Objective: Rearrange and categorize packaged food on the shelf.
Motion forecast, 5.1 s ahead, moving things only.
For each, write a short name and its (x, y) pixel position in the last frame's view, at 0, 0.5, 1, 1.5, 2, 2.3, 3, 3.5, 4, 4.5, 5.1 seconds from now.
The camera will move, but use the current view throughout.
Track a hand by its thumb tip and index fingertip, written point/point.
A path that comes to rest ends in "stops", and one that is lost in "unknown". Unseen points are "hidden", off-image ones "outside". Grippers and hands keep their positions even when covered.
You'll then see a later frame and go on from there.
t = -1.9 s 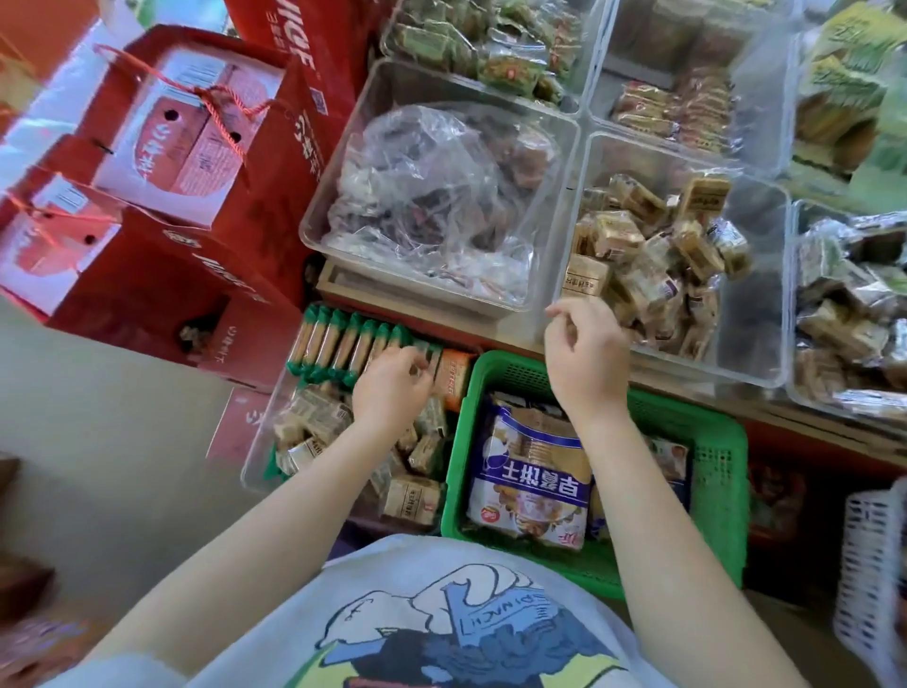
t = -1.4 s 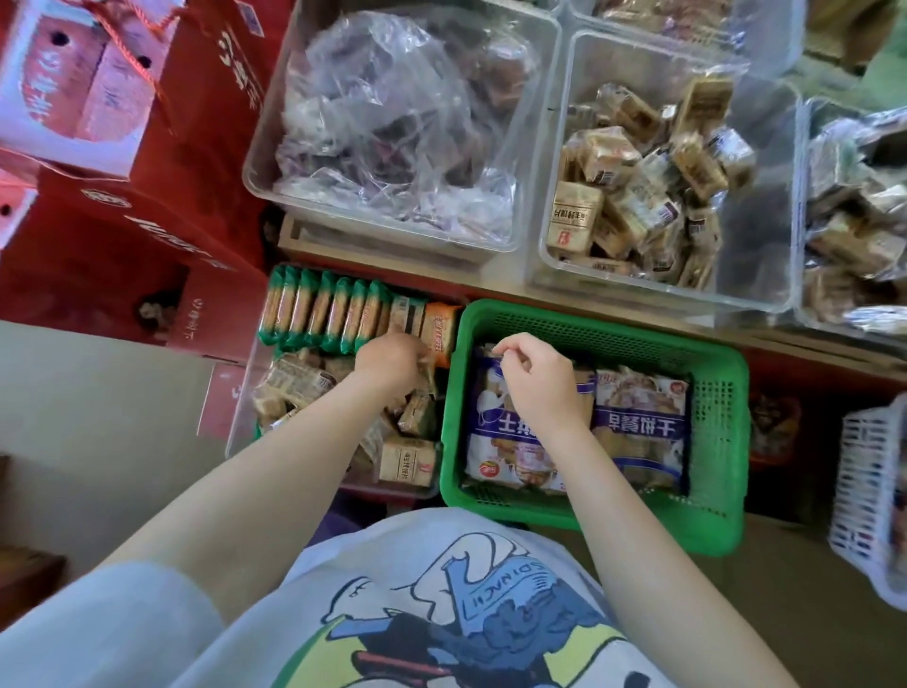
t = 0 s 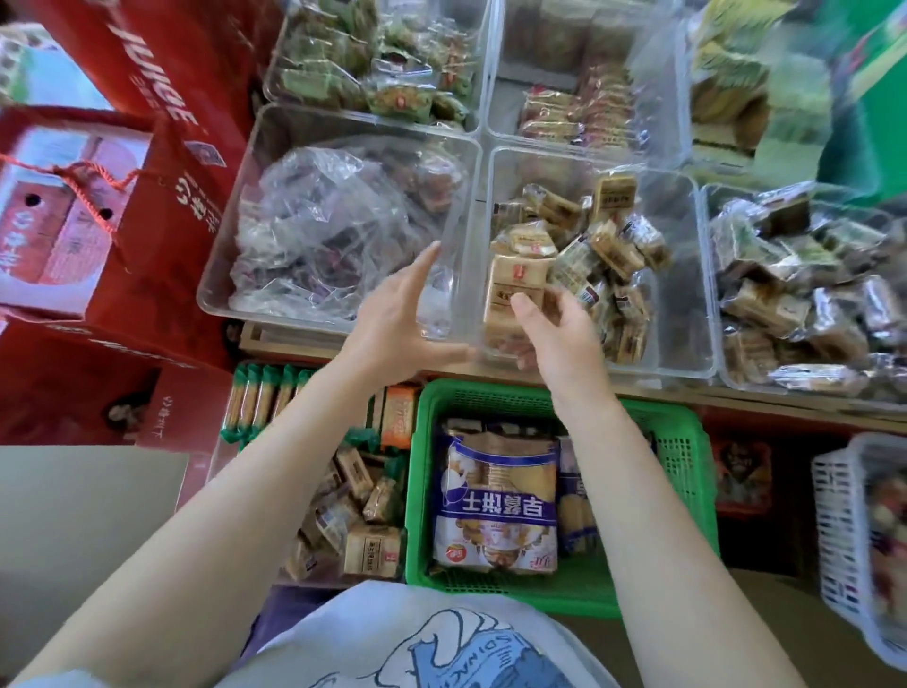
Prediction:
tan wrapped snack packet: (516, 295) (518, 207) stops
tan wrapped snack packet: hidden hidden hidden (244, 490) (391, 373) (543, 234) (584, 230) stops
tan wrapped snack packet: hidden hidden hidden hidden hidden hidden hidden hidden (300, 479) (392, 400) (637, 356)
left hand: (478, 348)/(436, 247) (464, 349)/(428, 277) (389, 326)/(375, 300) (288, 493)/(263, 447) (387, 435)/(347, 333) (390, 380)/(360, 308) (309, 448)/(294, 412) (309, 491)/(301, 429) (291, 488)/(302, 440) (367, 423)/(365, 383) (489, 381)/(488, 313)
right hand: (519, 295)/(519, 288) (522, 198)/(529, 189) (444, 364)/(431, 361) (366, 461)/(356, 468) (367, 370)/(379, 331) (525, 255)/(550, 207) (400, 415)/(390, 419) (378, 447)/(366, 454) (380, 431)/(366, 438) (386, 369)/(360, 392) (612, 364)/(606, 370)

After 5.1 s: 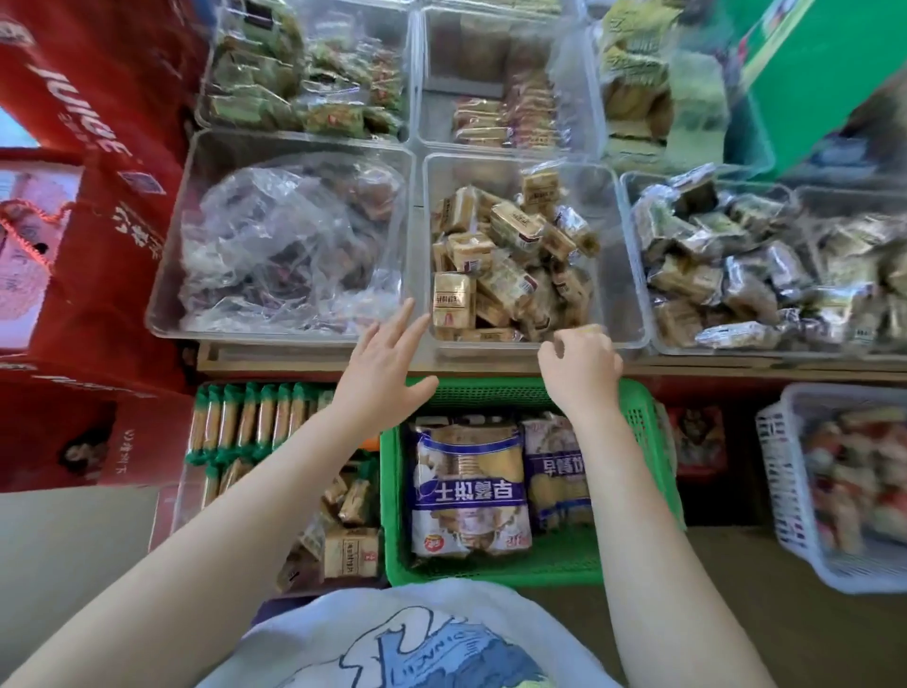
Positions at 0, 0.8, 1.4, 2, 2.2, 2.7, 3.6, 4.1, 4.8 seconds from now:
tan wrapped snack packet: hidden (346, 489) (497, 294) (542, 314) stops
tan wrapped snack packet: hidden hidden hidden hidden hidden (353, 483) (591, 285) (592, 300) (592, 300)
left hand: (440, 373)/(432, 309) (345, 478)/(336, 463) (361, 356)/(341, 309) (361, 377)/(353, 318) (326, 402)/(319, 384) (343, 488)/(338, 457) (440, 356)/(432, 307) (272, 446)/(278, 434) (252, 482)/(221, 472)
right hand: (552, 345)/(549, 352) (407, 450)/(390, 459) (490, 317)/(502, 289) (525, 315)/(543, 319) (402, 367)/(411, 380) (404, 441)/(414, 453) (577, 319)/(576, 314) (385, 421)/(377, 425) (314, 458)/(307, 468)

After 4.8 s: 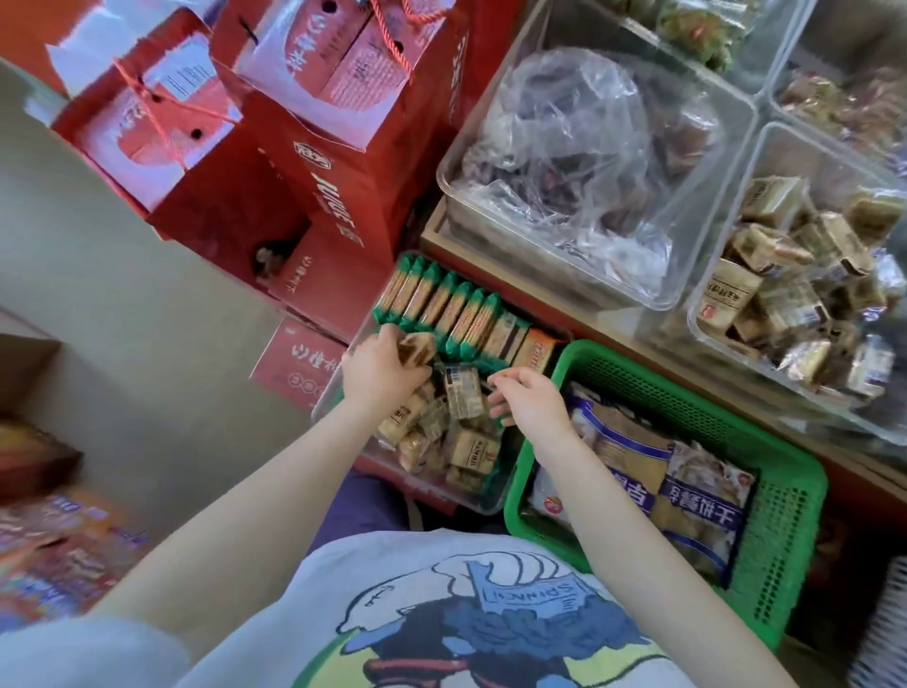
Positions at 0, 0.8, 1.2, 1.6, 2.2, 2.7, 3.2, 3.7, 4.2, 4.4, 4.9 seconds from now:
tan wrapped snack packet: (415, 350) (779, 323) stops
tan wrapped snack packet: hidden hidden hidden hidden (469, 406) (477, 404) (684, 354) (845, 314) stops
left hand: (426, 366)/(400, 342) (611, 324)/(622, 279) (600, 309)/(609, 288) (466, 380)/(450, 345) (469, 389)/(458, 375) (492, 418)/(469, 399) (706, 289)/(689, 300) (760, 329)/(765, 281) (746, 316)/(751, 273) (565, 317)/(568, 298) (436, 436)/(415, 379)
right hand: (501, 377)/(490, 382) (756, 345)/(794, 319) (752, 344)/(743, 330) (553, 389)/(536, 391) (551, 399)/(535, 401) (554, 402)/(538, 403) (724, 343)/(706, 345) (828, 341)/(825, 319) (831, 343)/(845, 321) (695, 381)/(669, 382) (516, 437)/(503, 449)

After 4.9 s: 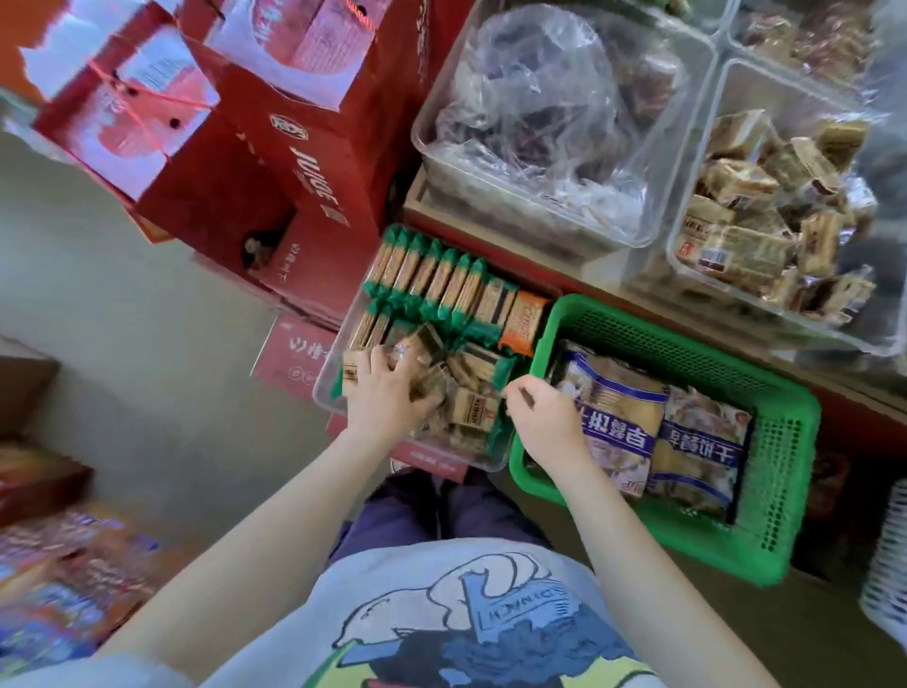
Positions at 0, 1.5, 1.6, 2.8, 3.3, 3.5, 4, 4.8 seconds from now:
tan wrapped snack packet: (401, 386) (878, 228) (873, 244) (873, 244) (873, 244) hidden hidden hidden
tan wrapped snack packet: hidden hidden hidden (464, 360) (794, 269) (887, 230) (874, 227) (874, 227)
left hand: (437, 398)/(411, 346) (756, 311)/(765, 248) (750, 299)/(754, 256) (489, 381)/(452, 333) (724, 294)/(708, 213) (741, 287)/(734, 219) (723, 289)/(722, 234) (354, 388)/(363, 359)
right hand: (513, 388)/(502, 401) (884, 270)/(869, 265) (853, 290)/(825, 292) (499, 340)/(483, 346) (848, 274)/(837, 257) (875, 258)/(890, 231) (848, 277)/(846, 255) (476, 345)/(460, 355)

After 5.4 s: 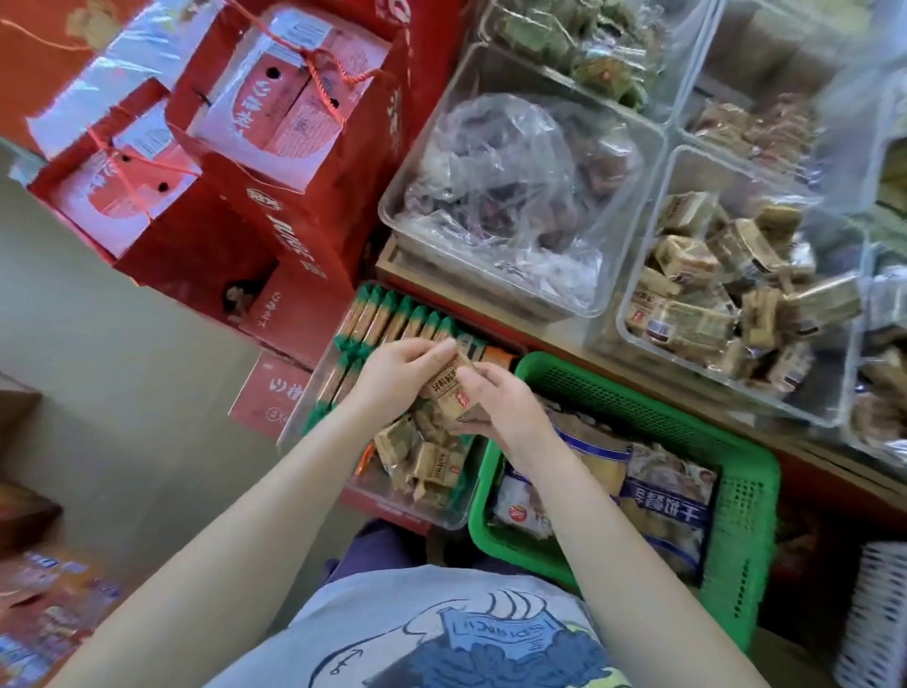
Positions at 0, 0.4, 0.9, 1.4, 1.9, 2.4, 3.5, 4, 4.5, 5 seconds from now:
tan wrapped snack packet: (451, 386) (795, 309) (782, 313) stops
tan wrapped snack packet: (438, 465) (438, 465) (438, 465) (438, 465) (448, 451) (660, 369) (749, 359) (767, 369) stops
tan wrapped snack packet: hidden hidden hidden hidden hidden hidden hidden (402, 434) (461, 403) (790, 318)
left hand: (453, 338)/(457, 354) (635, 338)/(626, 287) (634, 348)/(634, 308) (437, 456)/(438, 433) (450, 448)/(442, 427) (608, 375)/(611, 357) (619, 391)/(625, 339) (402, 452)/(381, 406) (461, 406)/(442, 383) (687, 330)/(653, 264)
right hand: (461, 366)/(453, 373) (805, 327)/(822, 310) (735, 368)/(736, 352) (512, 433)/(504, 446) (514, 437)/(499, 444) (663, 390)/(671, 379) (757, 388)/(778, 366) (488, 436)/(476, 444) (508, 394)/(493, 401) (791, 331)/(823, 305)

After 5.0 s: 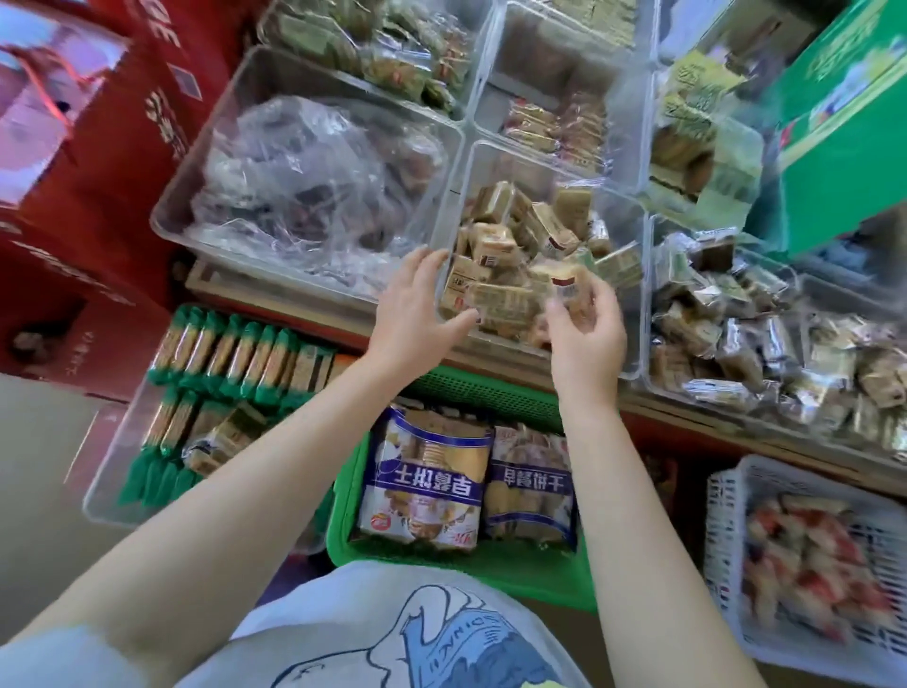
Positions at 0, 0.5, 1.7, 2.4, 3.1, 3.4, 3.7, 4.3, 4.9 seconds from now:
tan wrapped snack packet: (560, 284) (536, 243) (531, 251) (531, 251) (531, 251) (531, 251) (531, 251) (531, 251) hidden
tan wrapped snack packet: (227, 438) (227, 438) (237, 420) (623, 258) (603, 219) stops
tan wrapped snack packet: hidden hidden hidden hidden hidden hidden (217, 438) (238, 436) (524, 243)
left hand: (478, 307)/(443, 248) (483, 324)/(450, 245) (240, 435)/(230, 406) (511, 280)/(503, 242) (520, 300)/(510, 244) (396, 329)/(407, 322) (213, 442)/(215, 421) (223, 421)/(202, 400) (413, 298)/(402, 257)
right hand: (555, 295)/(575, 267) (504, 277)/(523, 239) (322, 410)/(311, 423) (622, 262)/(640, 249) (561, 242)/(565, 229) (475, 319)/(459, 342) (349, 405)/(347, 433) (297, 401)/(282, 413) (510, 257)/(533, 225)

